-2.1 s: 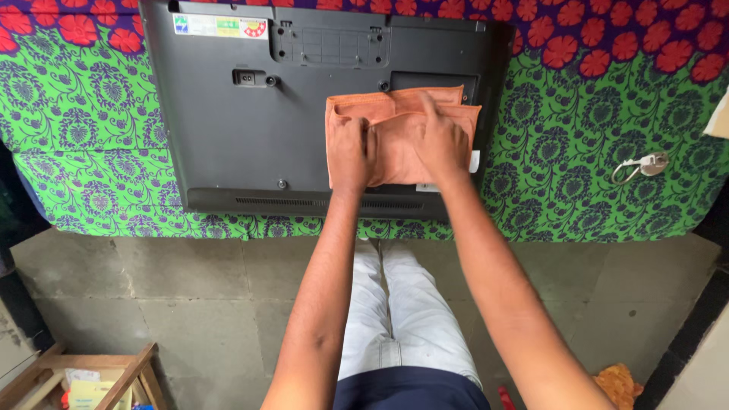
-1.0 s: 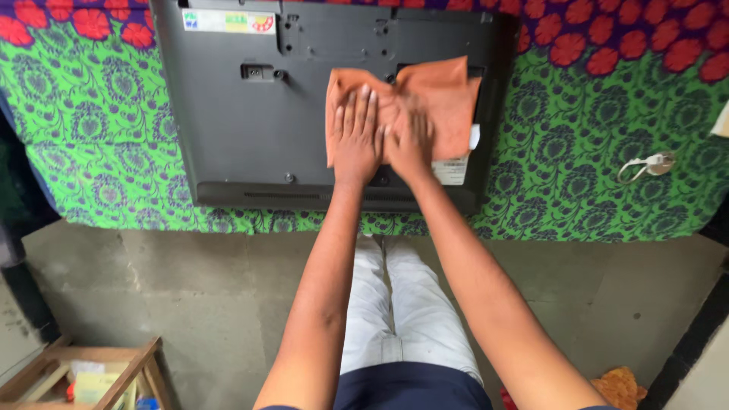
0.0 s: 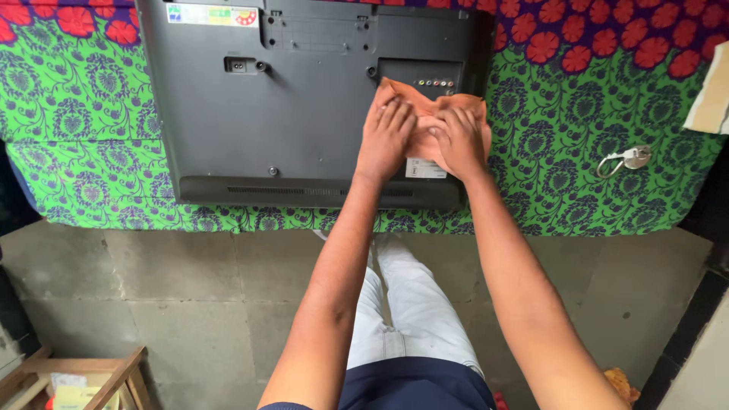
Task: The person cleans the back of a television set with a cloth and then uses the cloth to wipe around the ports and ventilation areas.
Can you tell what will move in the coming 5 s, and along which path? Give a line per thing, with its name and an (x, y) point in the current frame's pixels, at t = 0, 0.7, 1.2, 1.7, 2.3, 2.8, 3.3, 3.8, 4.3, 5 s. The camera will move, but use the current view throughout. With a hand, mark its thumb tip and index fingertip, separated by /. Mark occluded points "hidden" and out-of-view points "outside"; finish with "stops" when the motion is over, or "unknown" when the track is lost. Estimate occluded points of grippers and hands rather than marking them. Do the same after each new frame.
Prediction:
orange cloth: (428, 123) (429, 136) (359, 128) (367, 140) (361, 121) (354, 77) (352, 105) (330, 150) (296, 128) (352, 137)
left hand: (405, 131)/(414, 107) (415, 150)/(424, 126) (317, 156)/(328, 128) (328, 179)/(324, 148) (306, 89)/(288, 61) (290, 77)/(279, 62) (297, 117)/(285, 91) (294, 153)/(278, 137) (274, 150)/(264, 137) (258, 147)/(257, 132)
right hand: (432, 129)/(436, 116) (427, 154)/(439, 134) (352, 152)/(341, 128) (376, 165)/(363, 149) (373, 142)/(373, 121) (381, 84)/(377, 63) (316, 109)/(302, 73) (300, 152)/(302, 124) (290, 132)/(297, 103) (325, 142)/(318, 119)

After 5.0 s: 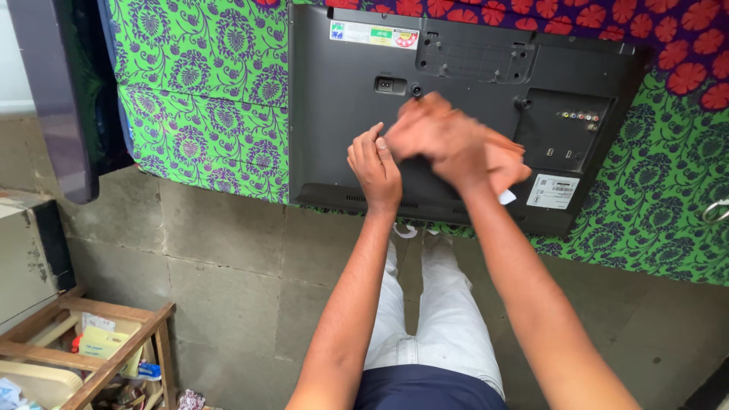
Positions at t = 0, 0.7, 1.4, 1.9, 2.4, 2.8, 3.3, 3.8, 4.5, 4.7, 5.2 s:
orange cloth: (458, 142) (448, 139) (445, 156) (450, 140) (438, 137) (444, 140) (442, 140) (468, 120) (453, 122) (451, 128) (451, 105)
left hand: (381, 140)/(380, 124) (395, 135)/(395, 121) (398, 124)/(397, 111) (435, 116)/(422, 101) (430, 134)/(428, 113) (443, 147)/(443, 123) (447, 95)/(447, 78) (442, 77)/(448, 58) (448, 136)/(452, 105) (442, 143)/(444, 112) (444, 119)/(445, 83)
right hand: (428, 142)/(428, 119) (437, 142)/(437, 110) (454, 148)/(438, 140) (464, 121)/(475, 112) (435, 134)/(441, 107) (435, 128)/(443, 95) (458, 133)/(466, 109) (505, 68)/(505, 57) (456, 120)/(463, 90) (449, 131)/(458, 100) (449, 104)/(458, 73)

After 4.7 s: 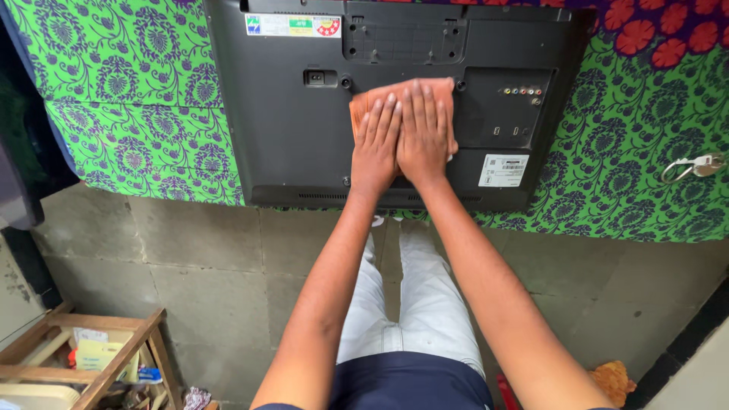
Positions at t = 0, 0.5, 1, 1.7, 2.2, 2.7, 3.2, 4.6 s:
orange cloth: (403, 123) (402, 99) (411, 137) (397, 130) (407, 102) (401, 82) (449, 81) (414, 106)
left hand: (397, 139)/(395, 107) (396, 113)/(392, 76) (408, 149)/(410, 115) (394, 138)/(391, 109) (398, 114)/(396, 79) (356, 95)/(353, 81) (348, 91)/(349, 82) (346, 93)/(349, 82)
right hand: (402, 126)/(407, 92) (400, 97)/(405, 63) (412, 138)/(423, 106) (395, 131)/(409, 100) (400, 116)/(401, 82) (378, 76)/(367, 56) (414, 70)/(423, 55) (401, 115)/(403, 86)

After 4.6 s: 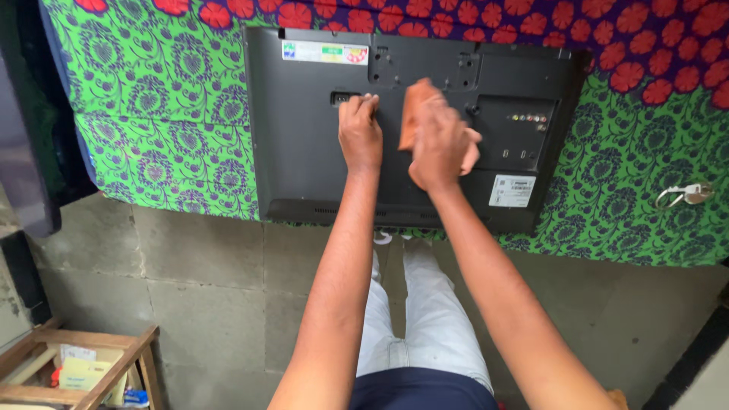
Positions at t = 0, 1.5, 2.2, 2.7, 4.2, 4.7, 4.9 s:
orange cloth: (433, 123) (455, 163) (494, 164) (472, 164) (422, 151) (439, 122) (435, 137)
left hand: (372, 109)/(375, 99) (405, 166)/(406, 145) (400, 188)/(416, 158) (407, 192)/(414, 166) (421, 175)/(407, 164) (434, 185)/(423, 177) (426, 185)/(418, 182)
right hand: (419, 131)/(425, 105) (432, 179)/(437, 142) (459, 174)/(485, 140) (436, 176)/(455, 140) (452, 151)/(447, 131) (423, 144)/(435, 96) (416, 162)/(425, 120)

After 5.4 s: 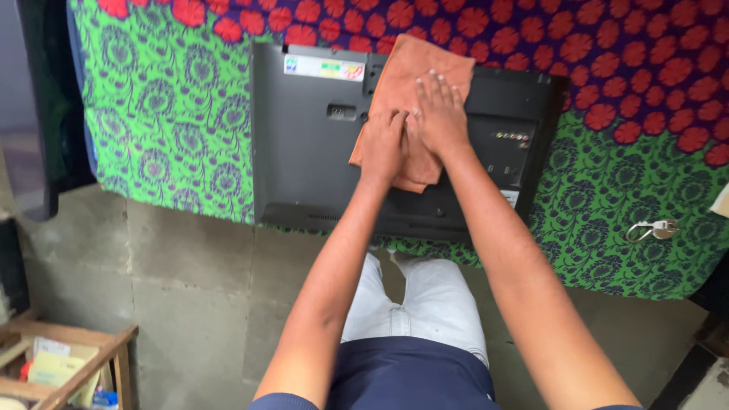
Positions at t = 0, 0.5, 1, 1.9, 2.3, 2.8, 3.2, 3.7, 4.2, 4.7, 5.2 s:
orange cloth: (412, 112) (417, 125) (412, 135) (407, 188) (416, 218) (410, 180) (410, 178) (481, 154) (462, 177) (478, 192) (478, 204)
black flat-screen television: (403, 146) (395, 164) (395, 167) (399, 189) (417, 198) (406, 159) (413, 152) (430, 134) (406, 124) (398, 128) (404, 137)
left hand: (402, 128)/(403, 112) (412, 81)/(403, 55) (419, 106)/(390, 76) (419, 168)/(388, 129) (420, 216)/(384, 161) (418, 181)/(391, 122) (421, 155)/(405, 95) (427, 95)/(423, 86) (416, 84)/(414, 65) (461, 156)/(445, 96) (458, 192)/(449, 120)
right hand: (414, 109)/(420, 80) (415, 97)/(424, 59) (416, 117)/(429, 91) (417, 171)/(428, 138) (421, 213)/(445, 158) (419, 164)/(437, 117) (431, 167)/(437, 139) (457, 117)/(472, 68) (446, 177)/(457, 156) (479, 178)/(517, 165) (465, 196)/(505, 175)

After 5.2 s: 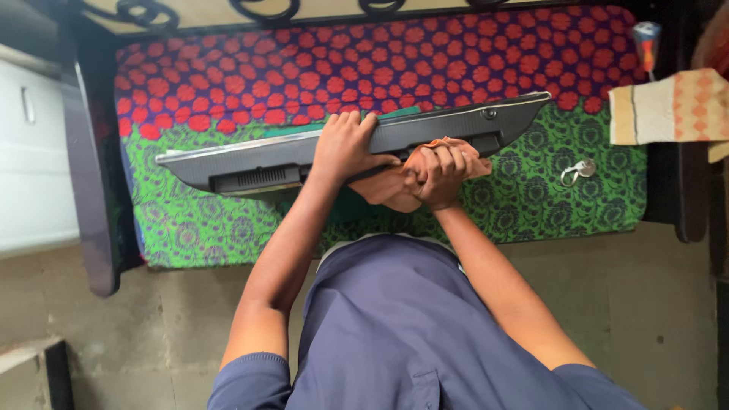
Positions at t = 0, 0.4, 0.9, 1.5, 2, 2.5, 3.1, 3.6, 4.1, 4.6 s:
orange cloth: (417, 174) (395, 181) (394, 178) (425, 182) (416, 185) (404, 188) stops
black flat-screen television: (355, 153) (336, 157) (340, 156) (335, 153) (333, 154) (329, 154) (328, 153) (324, 157) (325, 153) (327, 152)
left hand: (395, 164)/(370, 120) (373, 169)/(356, 117) (379, 132)/(379, 109) (382, 130)/(376, 122) (389, 123)/(383, 107) (392, 113)/(384, 113) stops
right hand: (406, 172)/(425, 148) (388, 179)/(396, 154) (408, 154)/(410, 148) (478, 148)/(479, 147) (462, 147)/(457, 141) (441, 146)/(440, 138) (438, 142)/(438, 139) (434, 142)/(435, 142) (435, 137)/(437, 142) (436, 140)/(435, 136)

